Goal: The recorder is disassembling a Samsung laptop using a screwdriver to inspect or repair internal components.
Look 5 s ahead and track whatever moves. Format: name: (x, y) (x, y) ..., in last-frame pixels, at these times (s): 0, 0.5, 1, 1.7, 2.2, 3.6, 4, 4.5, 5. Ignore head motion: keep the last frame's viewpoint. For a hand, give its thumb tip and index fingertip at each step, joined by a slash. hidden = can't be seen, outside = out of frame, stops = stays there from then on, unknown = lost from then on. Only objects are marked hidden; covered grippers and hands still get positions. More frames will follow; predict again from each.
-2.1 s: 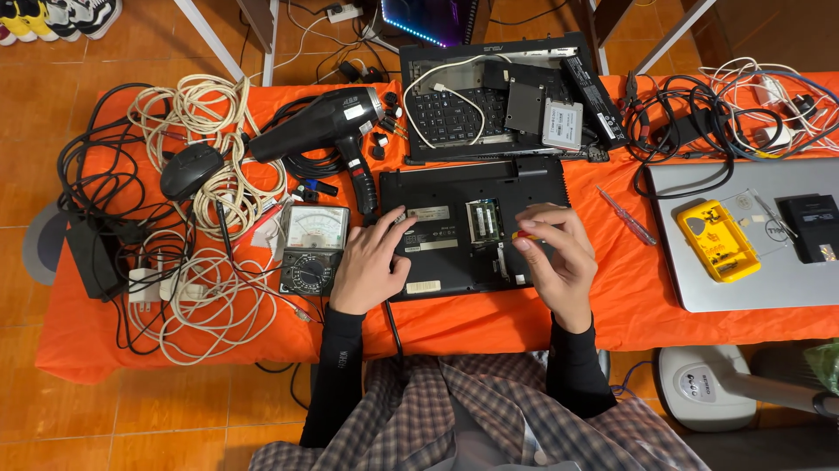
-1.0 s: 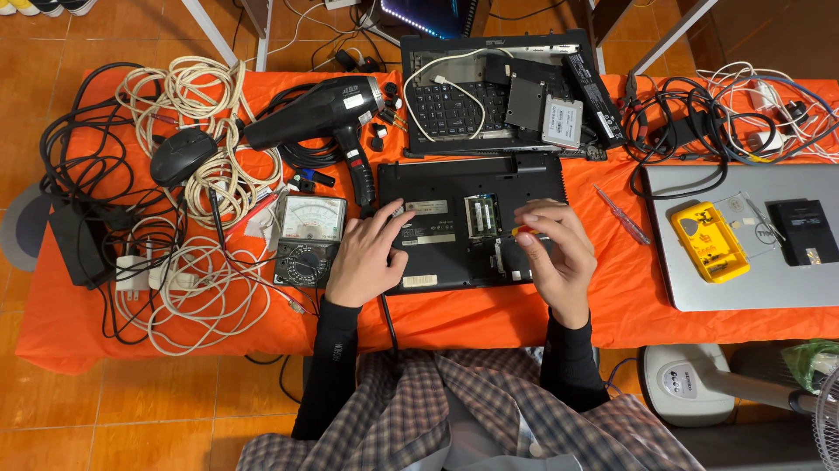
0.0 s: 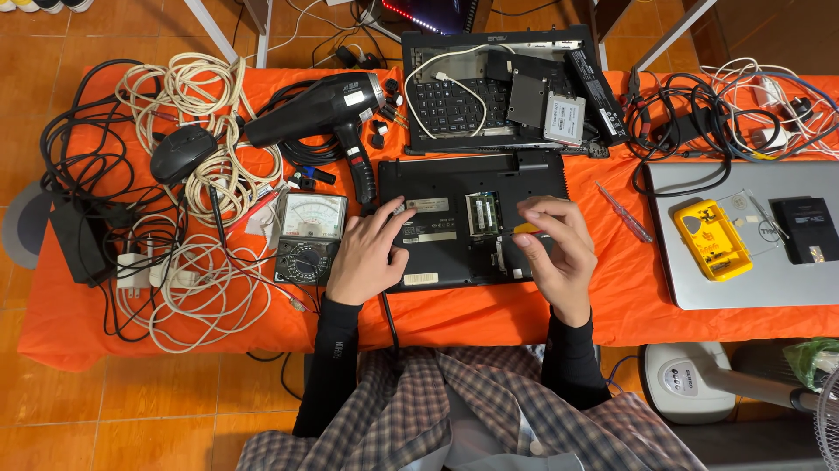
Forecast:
yellow and red screwdriver: (522, 230) (521, 231) (523, 230) (524, 228) (522, 230) (526, 227) (534, 220) (541, 222) (604, 221)
right hand: (515, 235)/(524, 212) (523, 233)/(527, 213) (524, 233)/(532, 212) (525, 232)/(533, 208) (519, 232)/(528, 211) (527, 230)/(537, 202) (534, 226)/(551, 195) (540, 226)/(562, 198) (611, 226)/(642, 206)

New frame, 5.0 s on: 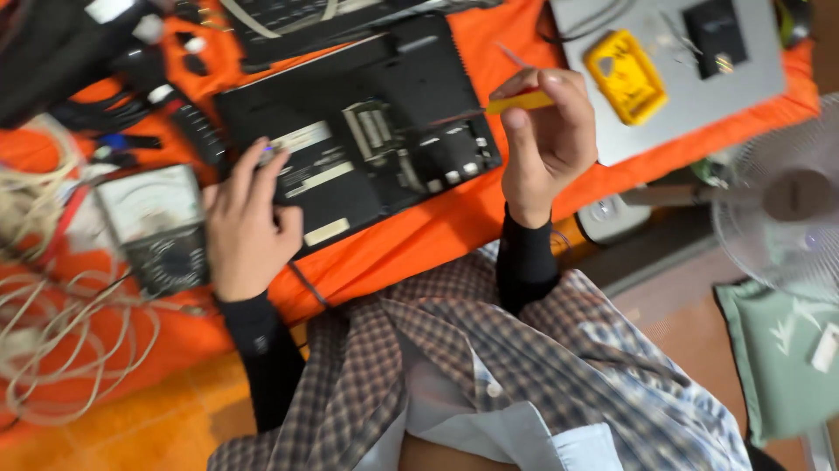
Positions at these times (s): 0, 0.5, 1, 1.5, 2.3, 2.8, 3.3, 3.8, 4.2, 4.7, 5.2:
yellow and red screwdriver: (501, 106) (776, 88) (782, 122) (779, 132) (609, 77) (466, 17) (318, 35) (334, 64) (346, 52) (273, 59) (257, 83)
left hand: (278, 205)/(279, 152) (283, 200)/(290, 152) (284, 200)/(290, 152) (282, 202)/(289, 148) (274, 217)/(267, 162) (271, 220)/(263, 158) (266, 210)/(233, 154) (266, 230)/(237, 217) (268, 220)/(239, 201) (240, 220)/(209, 195) (228, 214)/(197, 183)
right hand: (509, 109)/(541, 75) (807, 94)/outside (807, 122)/outside (809, 128)/outside (639, 71)/(681, 48) (461, 20)/outside (328, 50)/(300, 12) (334, 78)/(317, 48) (353, 73)/(331, 42) (293, 72)/(287, 51) (277, 108)/(257, 83)

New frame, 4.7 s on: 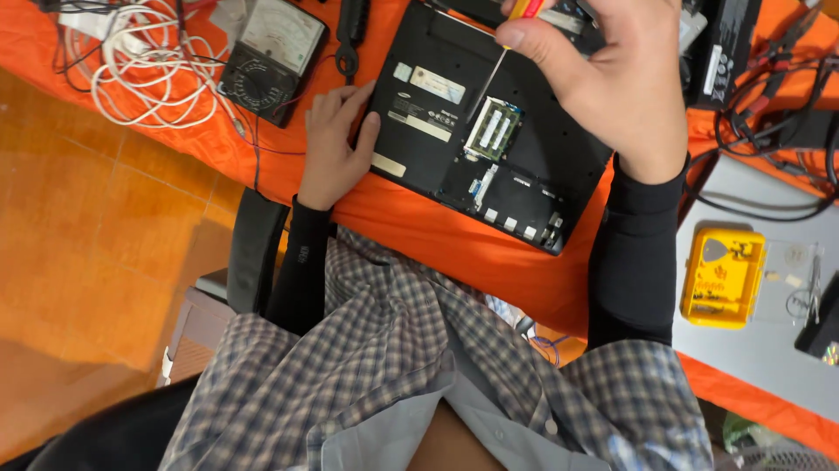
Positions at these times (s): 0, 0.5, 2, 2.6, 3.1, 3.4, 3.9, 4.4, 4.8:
yellow and red screwdriver: (516, 18) (488, 27) (501, 105) (515, 107) (516, 113) (518, 93) (513, 93) (512, 92) (513, 85)
left hand: (376, 118)/(373, 83) (373, 107)/(373, 68) (417, 126)/(403, 74) (461, 168)/(441, 109) (463, 166)/(444, 109) (469, 173)/(447, 112) (466, 215)/(460, 127) (469, 208)/(463, 123) (468, 204)/(461, 122)
right hand: (521, 40)/(532, 21) (483, 57)/(487, 27) (485, 128)/(458, 89) (505, 124)/(484, 95) (503, 141)/(475, 99) (508, 111)/(481, 73) (509, 108)/(482, 71) (506, 100)/(479, 70) (504, 97)/(478, 65)

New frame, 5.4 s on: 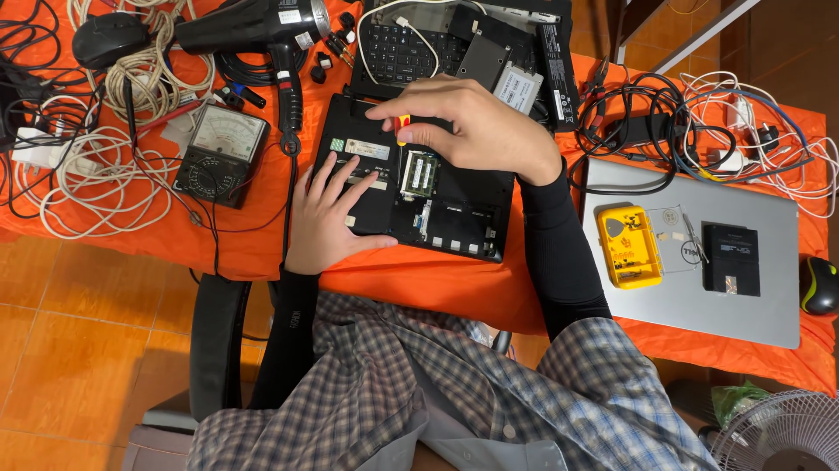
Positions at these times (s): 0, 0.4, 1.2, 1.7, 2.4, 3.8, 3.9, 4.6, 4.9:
yellow and red screwdriver: (401, 130) (403, 129) (393, 134) (394, 134) (397, 135) (392, 145) (393, 142) (379, 145) (386, 143)
right hand: (399, 142)/(370, 114) (399, 141)/(373, 118) (390, 152)/(364, 126) (389, 153)/(366, 130) (392, 153)/(373, 134) (391, 159)/(372, 138) (393, 156)/(374, 137) (378, 160)/(354, 141) (386, 151)/(362, 131)

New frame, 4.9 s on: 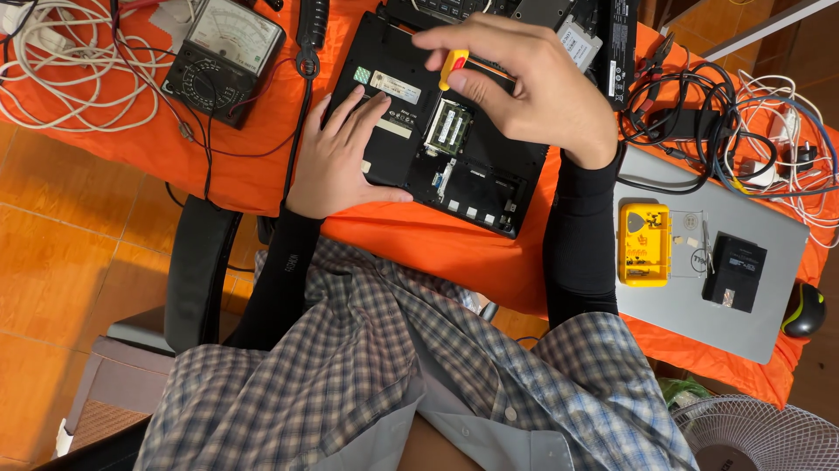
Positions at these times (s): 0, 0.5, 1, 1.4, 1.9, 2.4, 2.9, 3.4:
left hand: (411, 200)/(384, 105) (411, 201)/(391, 118) (412, 202)/(393, 120) stops
right hand: (446, 82)/(426, 47) (445, 87)/(425, 54) (434, 96)/(417, 59) (434, 97)/(414, 56) (440, 83)/(426, 47) (451, 82)/(430, 44) (453, 81)/(431, 53) (451, 78)/(437, 60)

